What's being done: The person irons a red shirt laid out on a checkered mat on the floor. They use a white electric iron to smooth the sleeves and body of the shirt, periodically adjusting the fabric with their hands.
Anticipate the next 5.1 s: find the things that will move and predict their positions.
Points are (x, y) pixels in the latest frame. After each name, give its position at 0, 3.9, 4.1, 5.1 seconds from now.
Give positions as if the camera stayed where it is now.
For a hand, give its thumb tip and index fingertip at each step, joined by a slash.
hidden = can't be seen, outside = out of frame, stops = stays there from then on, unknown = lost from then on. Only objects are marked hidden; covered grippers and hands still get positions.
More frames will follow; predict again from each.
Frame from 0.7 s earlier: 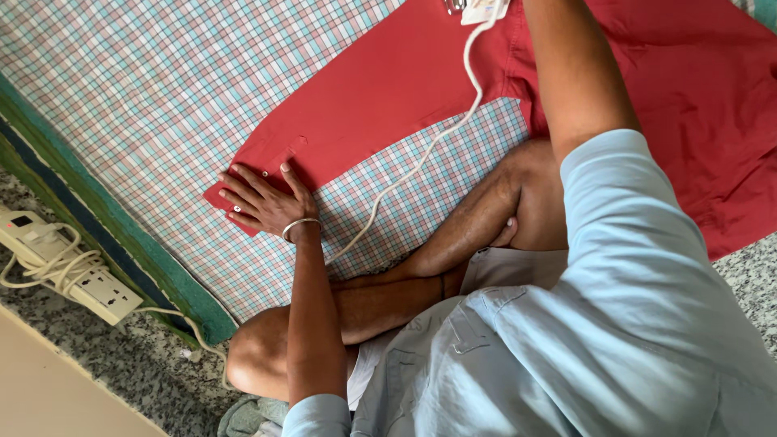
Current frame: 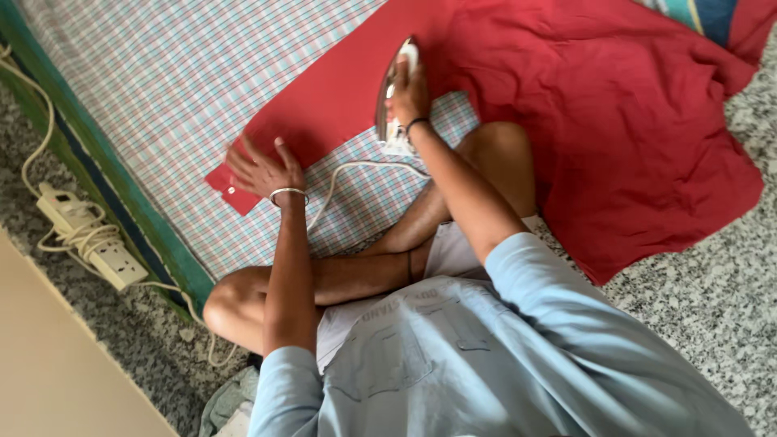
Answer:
white electric iron: (398, 95) (438, 5) stops
left hand: (282, 134)/(247, 133) outside/(406, 3) outside/(403, 3) unknown
right hand: (402, 59)/(404, 64) (558, 110)/(579, 86) stops

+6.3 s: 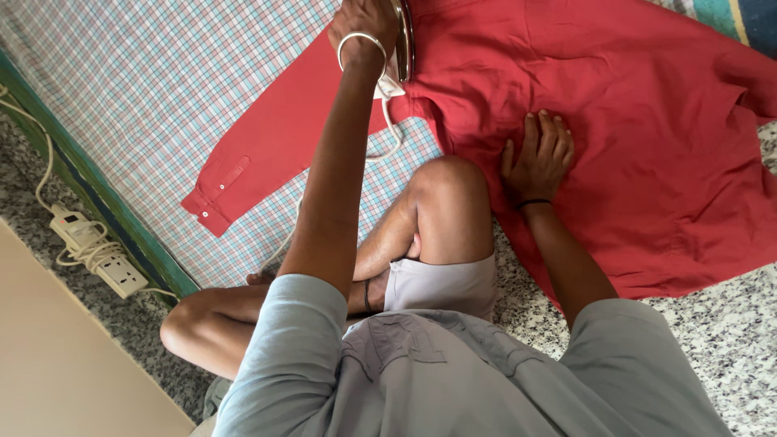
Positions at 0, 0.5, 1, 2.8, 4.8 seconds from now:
white electric iron: (391, 36) (393, 63) (396, 85) (399, 57) hidden
left hand: outside/(365, 6) (388, 36)/outside (395, 69)/(372, 20) (396, 39)/(385, 43) unknown
right hand: (511, 140)/(532, 114) (513, 139)/(534, 114) (518, 136)/(539, 111) (516, 126)/(537, 101) (532, 118)/(552, 94)

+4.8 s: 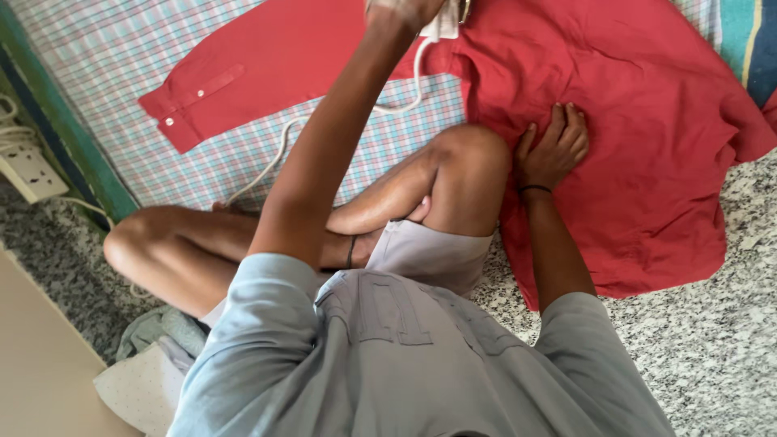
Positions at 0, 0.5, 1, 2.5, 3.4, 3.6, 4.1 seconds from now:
white electric iron: hidden (424, 17) (424, 17) (351, 95) (363, 76) (407, 66) (398, 74)
red long-sleeved shirt: (577, 91) (550, 74) (564, 81) (504, 118) stops
right hand: (534, 122)/(558, 105) (535, 99)/(562, 83) outside (339, 49)/(360, 33) (360, 35)/(386, 10) (405, 17)/(421, 14) (382, 39)/(403, 21)

